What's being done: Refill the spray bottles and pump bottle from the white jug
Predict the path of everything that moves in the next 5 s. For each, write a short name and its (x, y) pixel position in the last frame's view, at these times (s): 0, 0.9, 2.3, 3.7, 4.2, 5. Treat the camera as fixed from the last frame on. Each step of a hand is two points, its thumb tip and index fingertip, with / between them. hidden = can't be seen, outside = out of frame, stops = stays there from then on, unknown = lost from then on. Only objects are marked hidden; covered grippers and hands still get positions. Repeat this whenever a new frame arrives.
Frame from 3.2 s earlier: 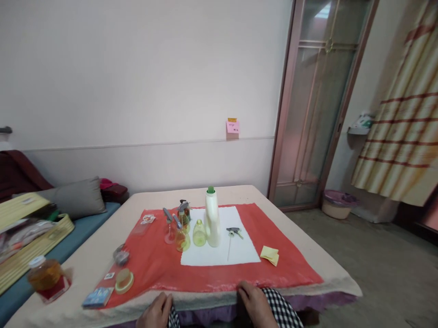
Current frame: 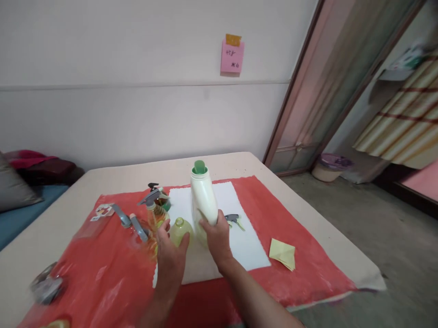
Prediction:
white jug with green spout: (204, 204) (259, 215) (250, 234) (230, 239) (230, 242) (224, 245)
clear yellow-green spray bottle: (181, 233) hidden (196, 239) (190, 245) stops
right hand: (204, 218)/(209, 218) (283, 206)/(280, 199) (270, 213)/(273, 217) (263, 218)/(265, 225) (266, 221)/(270, 231) (258, 228)/(266, 238)

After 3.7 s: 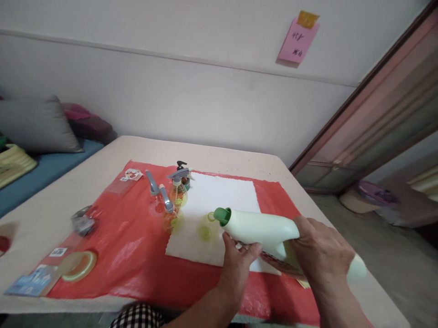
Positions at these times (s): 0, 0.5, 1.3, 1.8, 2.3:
white jug with green spout: (268, 237) (277, 242) (275, 245) stops
left hand: (260, 242)/(237, 223) (244, 234)/(234, 220) (234, 227)/(248, 225) stops
right hand: (300, 227)/(300, 235) (308, 231)/(309, 242) (301, 236)/(308, 248) (293, 233)/(305, 250) (301, 240)/(305, 251)

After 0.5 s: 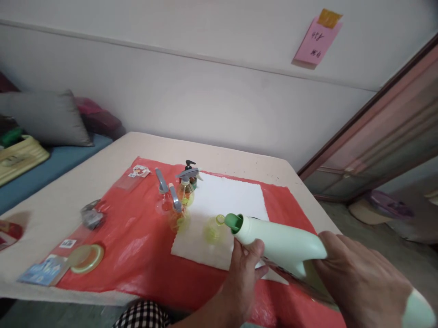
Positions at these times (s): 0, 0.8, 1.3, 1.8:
left hand: (256, 240)/(243, 224) (245, 232)/(257, 230) stops
right hand: (326, 242)/(328, 254) (321, 247)/(328, 262) (314, 244)/(326, 264) (322, 253)/(325, 264)

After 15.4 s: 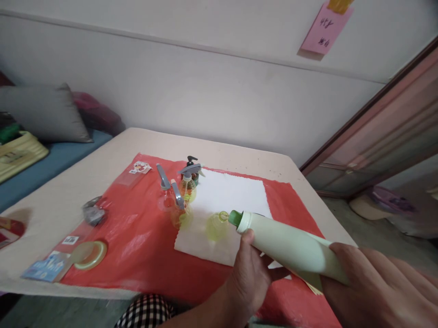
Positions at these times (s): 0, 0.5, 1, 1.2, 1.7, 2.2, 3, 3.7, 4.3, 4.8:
white jug with green spout: (301, 255) (302, 256) (308, 250) (314, 245) (346, 205) (327, 207) (254, 181) (241, 183) stops
grey and pale green spray head with tube: hidden hidden hidden (253, 216) (253, 216) (253, 216) (252, 215) (252, 214) (280, 204) (305, 195)
left hand: (249, 229)/(270, 226) (249, 229)/(270, 227) (248, 222)/(260, 221) (248, 219)/(260, 217) (225, 207)/(227, 205) (212, 202)/(208, 203) (212, 207)/(206, 206) (212, 213)/(208, 213) (226, 233)/(209, 209) (230, 238)/(220, 216)

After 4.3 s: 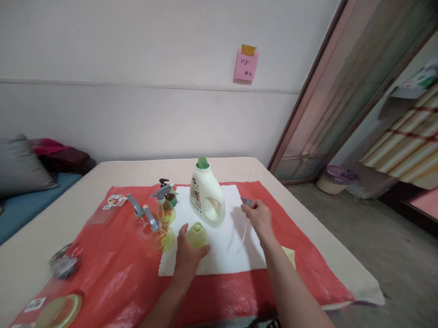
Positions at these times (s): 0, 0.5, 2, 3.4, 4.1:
clear yellow-green spray bottle: (197, 237) (205, 239) (226, 253) (219, 236) (241, 274)
grey and pale green spray head with tube: (248, 202) (253, 191) (237, 208) (217, 194) (246, 215)
left hand: (205, 243)/(187, 224) (209, 247)/(198, 229) (234, 271)/(228, 238) (231, 245)/(206, 208) (252, 292)/(239, 228)
right hand: (242, 206)/(251, 209) (247, 200)/(256, 204) (236, 227)/(240, 217) (256, 211)/(250, 215) (242, 229)/(233, 216)

